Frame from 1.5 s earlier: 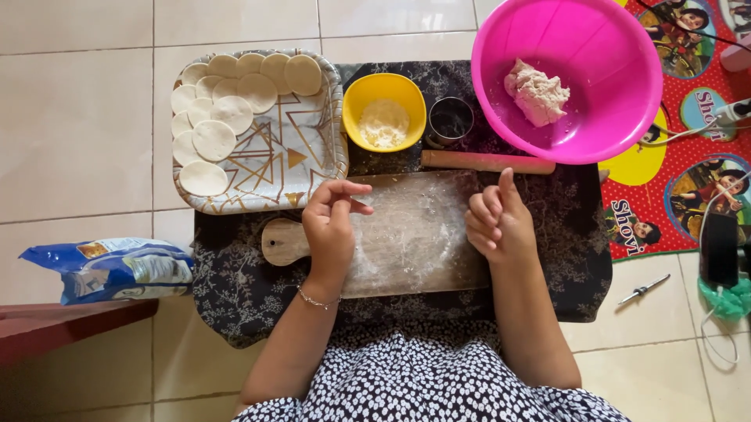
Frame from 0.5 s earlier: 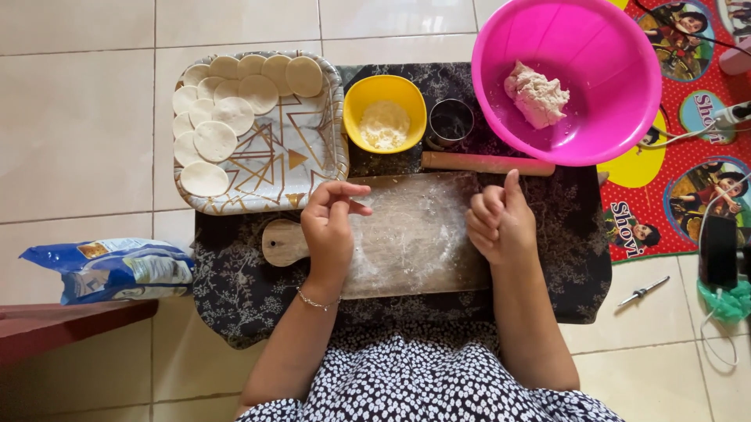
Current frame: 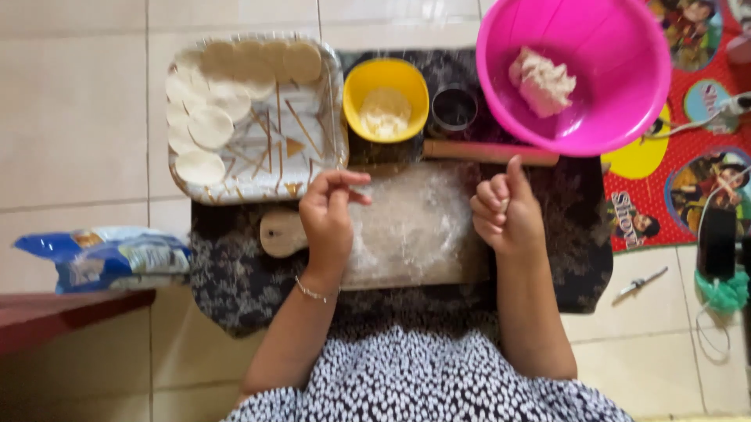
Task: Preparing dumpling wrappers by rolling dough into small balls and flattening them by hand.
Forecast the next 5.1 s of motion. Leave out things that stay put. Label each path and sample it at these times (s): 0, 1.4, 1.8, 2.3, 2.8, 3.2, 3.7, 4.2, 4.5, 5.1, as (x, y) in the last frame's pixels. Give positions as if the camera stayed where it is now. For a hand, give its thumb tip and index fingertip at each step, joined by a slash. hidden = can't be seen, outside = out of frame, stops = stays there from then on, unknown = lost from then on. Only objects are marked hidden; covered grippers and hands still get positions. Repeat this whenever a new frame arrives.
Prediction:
small piece of dough: hidden (359, 193) (374, 191) (393, 189) (413, 186) (431, 172) (417, 179) (426, 159) (427, 166) (422, 167)
left hand: (343, 190)/(359, 181) (363, 163)/(371, 153) (341, 153)/(352, 184) (314, 128)/(337, 183) (387, 153)/(427, 138) (421, 162)/(428, 152) (419, 178)/(417, 167) (421, 177)/(413, 147) (423, 183)/(415, 152) (411, 168)/(410, 158)
right hand: (520, 159)/(504, 199) (553, 168)/(506, 165) (551, 166)/(504, 167) (508, 144)/(455, 154) (395, 197)/(416, 186) (425, 163)/(426, 191) (419, 167)/(430, 192) (429, 158)/(426, 153) (432, 163)/(425, 162) (419, 168)/(421, 166)

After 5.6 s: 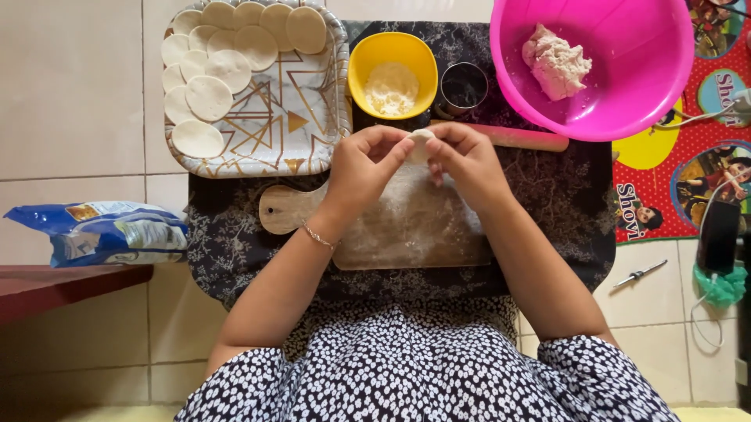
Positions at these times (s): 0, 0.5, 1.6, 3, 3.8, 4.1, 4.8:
small piece of dough: (420, 144) (422, 161) (441, 184) (415, 162) (421, 156) (418, 160) (414, 166)
left hand: (413, 143)/(411, 136) (423, 168)/(422, 156) (444, 194)/(443, 162) (417, 152)/(403, 141) (420, 147)/(415, 138) stops
right hand: (427, 140)/(423, 138) (436, 134)/(432, 143) (448, 133)/(453, 176) (419, 155)/(421, 142) (418, 150)/(424, 149) (425, 143)/(424, 156) (417, 148)/(421, 143)

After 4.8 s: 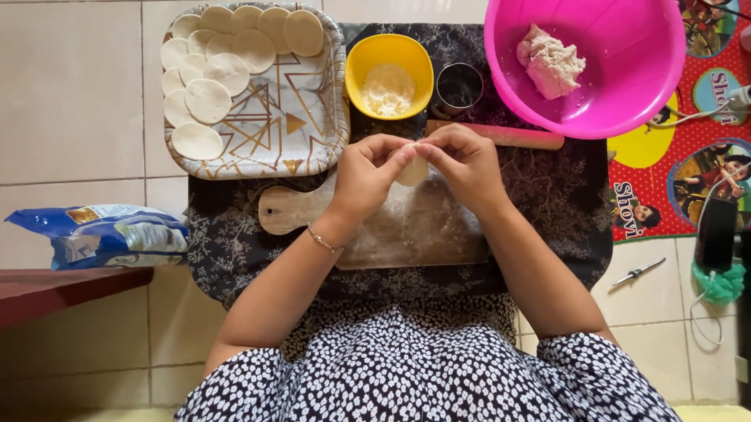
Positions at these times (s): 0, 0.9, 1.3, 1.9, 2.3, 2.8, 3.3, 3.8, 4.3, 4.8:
small piece of dough: (412, 165) (416, 152) (423, 158) (422, 148) (424, 154) (419, 167) (418, 157) (419, 171) (422, 163) (421, 153)
left hand: (416, 148)/(415, 141) (416, 153)/(399, 116) (419, 153)/(415, 143) (417, 154)/(415, 136) (419, 158)/(419, 154) (421, 154)/(420, 148) (420, 162)/(418, 150) (418, 176)/(419, 167) (419, 167)/(412, 141) (415, 160)/(406, 135)
right hand: (415, 148)/(418, 143) (422, 146)/(427, 148) (422, 150)/(428, 151) (418, 147)/(422, 143) (420, 142)/(426, 146) (418, 146)/(421, 144) (419, 144)/(417, 131) (413, 159)/(414, 142) (414, 157)/(423, 158) (416, 153)/(426, 158)

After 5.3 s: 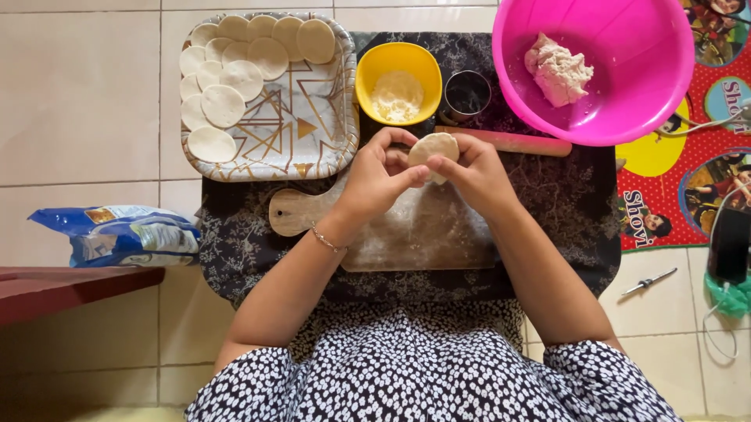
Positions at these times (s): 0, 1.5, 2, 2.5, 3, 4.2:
small piece of dough: (434, 155) (429, 159) (411, 139) (413, 143) (419, 149) (431, 160)
left hand: (429, 169)/(418, 140) (414, 146)/(418, 142) (401, 140)/(396, 132) (411, 148)/(399, 139) (415, 150)/(408, 138) (428, 164)/(423, 150)
right hand: (422, 158)/(431, 156) (428, 163)/(430, 129) (421, 152)/(429, 150) (418, 153)/(425, 157) (412, 162)/(434, 143) (429, 162)/(438, 143)

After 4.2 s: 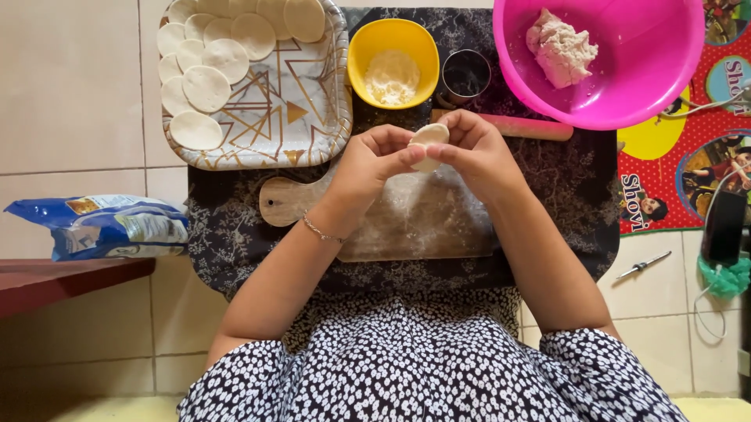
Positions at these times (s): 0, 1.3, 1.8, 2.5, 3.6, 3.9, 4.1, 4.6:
small piece of dough: (428, 145) (424, 149) (429, 150) (430, 153) (441, 122) (402, 139) (404, 137) (413, 143)
left hand: (425, 149)/(419, 135) (430, 150)/(424, 134) (434, 150)/(431, 143) (434, 157)/(423, 125) (393, 114)/(418, 145) (401, 117)/(408, 121) (401, 122)/(403, 123) (420, 148)/(412, 125)
right hand: (426, 147)/(435, 127) (428, 133)/(429, 133) (427, 137)/(433, 139) (423, 142)/(425, 133) (438, 126)/(450, 116) (414, 158)/(411, 143) (436, 128)/(436, 106) (420, 143)/(429, 143)

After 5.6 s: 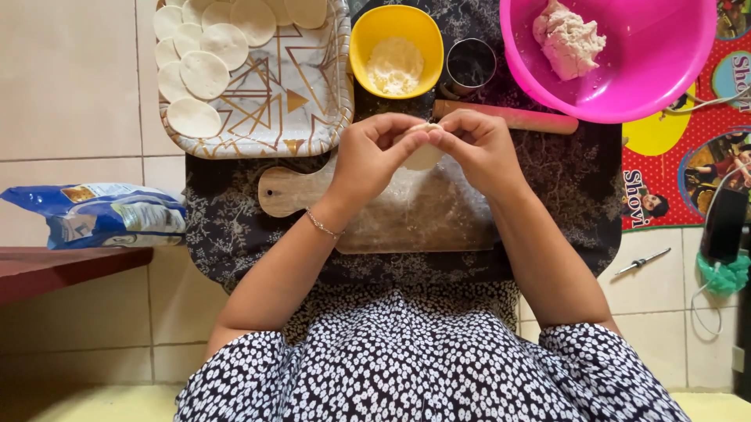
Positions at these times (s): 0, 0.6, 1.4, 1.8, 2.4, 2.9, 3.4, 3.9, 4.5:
left hand: (430, 134)/(427, 122) (425, 134)/(424, 124) (432, 147)/(431, 134) (427, 154)/(427, 143) (432, 152)/(431, 139) (424, 135)/(422, 123) (427, 136)/(422, 132) (425, 134)/(426, 131) (417, 125)/(414, 112)

